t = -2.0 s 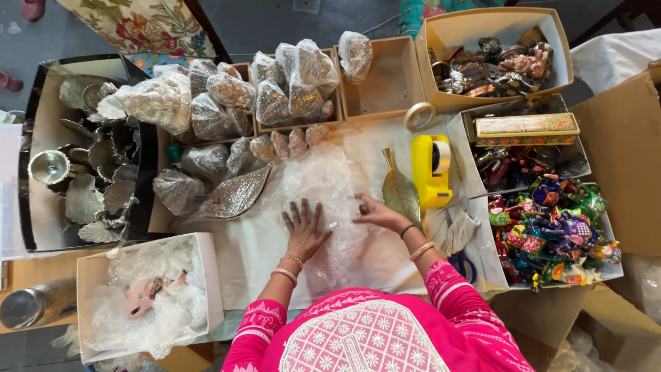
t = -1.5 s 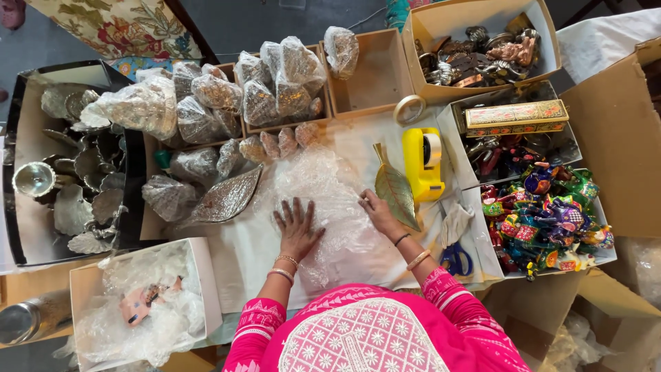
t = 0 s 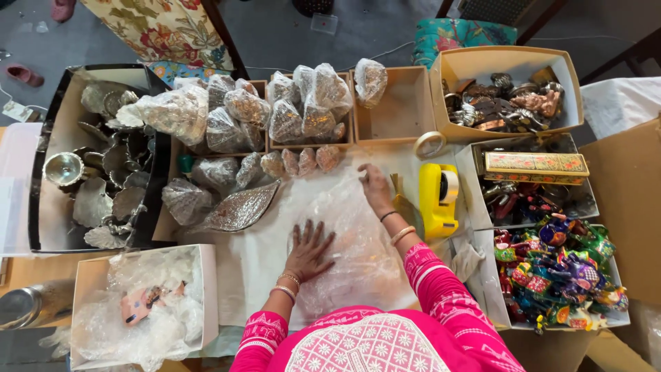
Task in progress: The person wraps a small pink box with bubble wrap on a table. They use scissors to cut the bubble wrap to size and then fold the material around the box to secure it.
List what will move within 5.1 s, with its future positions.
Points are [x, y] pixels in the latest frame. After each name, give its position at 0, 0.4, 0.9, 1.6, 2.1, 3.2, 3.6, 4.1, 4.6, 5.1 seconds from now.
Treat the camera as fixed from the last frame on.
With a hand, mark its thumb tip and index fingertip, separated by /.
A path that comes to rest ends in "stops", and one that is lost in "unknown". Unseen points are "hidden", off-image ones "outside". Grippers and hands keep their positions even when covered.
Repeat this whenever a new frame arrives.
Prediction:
clear bubble wrap sheet: [339, 236] [336, 239] [342, 229] [344, 221] [341, 223] [340, 215] [338, 214] [348, 224] [348, 226] [345, 217]
left hand: [334, 261]/[332, 230] [334, 263]/[334, 233] [333, 244]/[328, 217] [357, 252]/[359, 224] [356, 253]/[357, 224] [378, 222]/[376, 220] [373, 217]/[371, 215] [365, 234]/[373, 214] [365, 236]/[370, 209] [352, 246]/[360, 217]
right hand: [359, 181]/[360, 170] [339, 212]/[338, 203] [401, 250]/[399, 243] [400, 255]/[404, 260] [390, 252]/[397, 249] [392, 243]/[391, 247] [392, 250]/[392, 252] [390, 260]/[402, 251] [412, 260]/[418, 259] [410, 230]/[411, 229]

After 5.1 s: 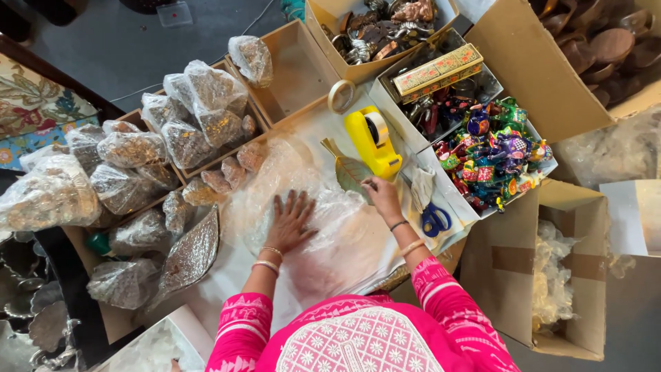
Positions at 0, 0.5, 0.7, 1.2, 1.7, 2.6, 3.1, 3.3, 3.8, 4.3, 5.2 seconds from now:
clear bubble wrap sheet: [297, 205] [288, 205] [285, 204] [285, 206] stops
blue-handled scissors: [430, 211] [427, 213] [425, 214] [418, 249] [377, 259] [373, 255] [372, 248] [373, 246] [381, 252] [382, 251] [372, 241]
left hand: [318, 228]/[312, 198] [339, 234]/[340, 212] [336, 239]/[343, 220] [345, 219]/[346, 212] [346, 216]/[344, 211] stops
right hand: [363, 185]/[363, 183] [427, 226]/[433, 212] [426, 228]/[436, 212] [408, 262]/[418, 246] [373, 280]/[389, 258] [371, 270]/[385, 260] [368, 264]/[385, 255] [369, 261]/[385, 251] [378, 266]/[393, 262] [378, 266]/[395, 262] [367, 257]/[383, 245]

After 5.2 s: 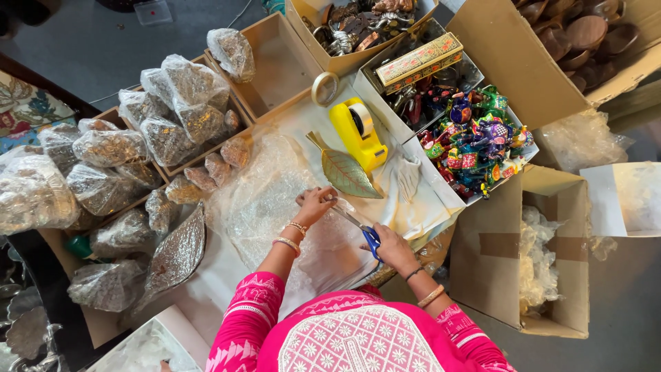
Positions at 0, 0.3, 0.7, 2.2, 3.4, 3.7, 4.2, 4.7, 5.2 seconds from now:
clear bubble wrap sheet: [274, 204] [273, 203] [273, 203] [276, 204] [277, 204] [278, 204] [276, 204] [276, 201] [292, 199]
blue-handled scissors: [364, 229] [365, 230] [370, 234] [362, 226] [365, 226] [394, 221] [397, 206] [405, 209] [405, 209]
small scrap of clear plastic: hidden hidden hidden hidden hidden [341, 192] [319, 202] [384, 223] [430, 233]
left hand: [335, 202]/[335, 199] [335, 201]/[335, 198] [336, 200]/[335, 196] [335, 200]/[336, 197] [335, 198]/[334, 191] [331, 192]/[330, 191] [328, 200]/[325, 199] [326, 231]/[324, 220] [306, 246]/[307, 224]
right hand: [359, 245]/[375, 233] [363, 247]/[377, 234] [368, 248]/[382, 241] [359, 243]/[373, 229] [361, 240]/[376, 231] [387, 227]/[405, 217] [392, 222]/[396, 206] [381, 219]/[379, 217] [431, 230]/[430, 226]

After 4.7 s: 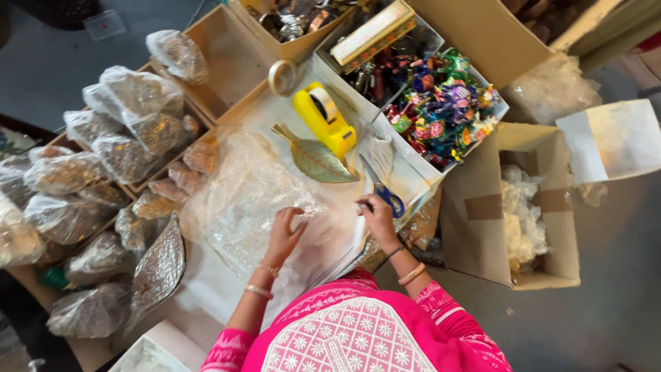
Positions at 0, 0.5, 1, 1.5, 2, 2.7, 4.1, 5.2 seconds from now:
clear bubble wrap sheet: [250, 202] [266, 197] [268, 199] [265, 202] [254, 207] [251, 228] [252, 230] [252, 234]
blue-handled scissors: [381, 189] [381, 189] [381, 189] [381, 189] [378, 194] [375, 212] [156, 228] [156, 228]
small scrap of clear plastic: [362, 208] [413, 211] [449, 167] [440, 169] hidden hidden hidden hidden
left hand: [306, 224]/[301, 213] [289, 242]/[286, 220] [289, 241]/[287, 221] [288, 240]/[284, 221] [301, 229]/[312, 210] [300, 233]/[300, 226] [281, 202]/[268, 186] [286, 208]/[266, 187]
right hand: [359, 205]/[357, 202] [414, 207]/[412, 203] [452, 168]/[455, 163] [431, 173]/[440, 165] [377, 216]/[378, 203] [385, 224]/[388, 204] [266, 163]/[258, 142] [259, 182]/[253, 178]

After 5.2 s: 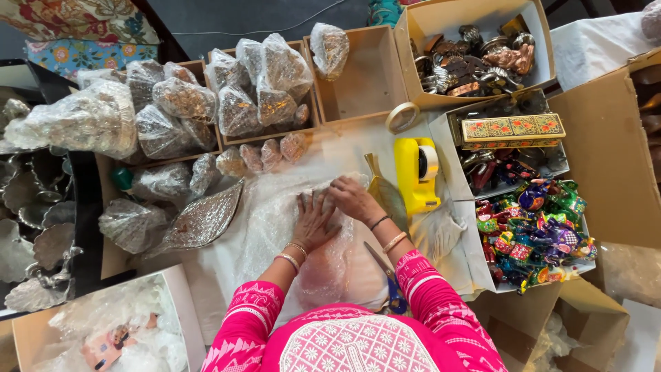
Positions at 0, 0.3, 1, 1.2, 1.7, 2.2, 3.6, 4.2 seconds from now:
clear bubble wrap sheet: [302, 236] [296, 237] [287, 247] [282, 245] [291, 239] [288, 239] stops
left hand: [340, 228]/[333, 199] [330, 235]/[321, 217] [291, 254]/[288, 238] [308, 240]/[303, 223] [321, 226]/[310, 213] [321, 232]/[313, 206] [315, 198]/[317, 195] [325, 224]/[305, 203]
right hand: [333, 194]/[331, 188] [332, 206]/[327, 186] [345, 246]/[349, 239] [340, 237]/[341, 226] [330, 227]/[332, 208] [332, 203]/[338, 197] [341, 223]/[343, 215] [335, 205]/[337, 203]

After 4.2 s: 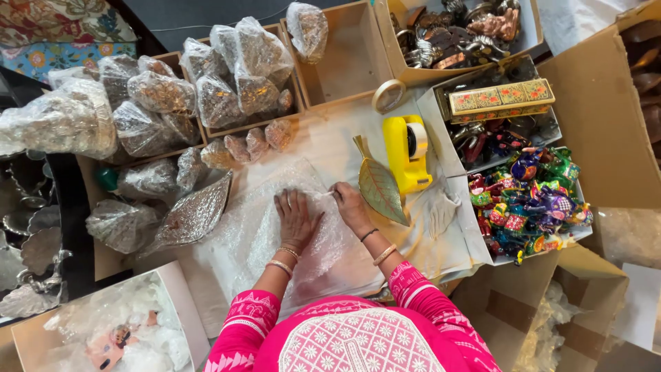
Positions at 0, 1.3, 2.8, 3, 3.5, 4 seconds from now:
clear bubble wrap sheet: [281, 229] [286, 226] [292, 226] [293, 226] [293, 218] [299, 216]
blue-handled scissors: [382, 291] [382, 291] [382, 291] [382, 291] [382, 291] [402, 255]
left hand: [322, 212]/[301, 193] [326, 215]/[315, 191] [331, 184]/[329, 182] [331, 202]/[325, 193] [342, 220]/[327, 192] [347, 222]/[338, 198]
right hand: [331, 192]/[333, 190] [341, 183]/[342, 177] [336, 195]/[341, 186] [339, 189]/[340, 184] [383, 218]/[388, 218] [396, 268]/[403, 252]

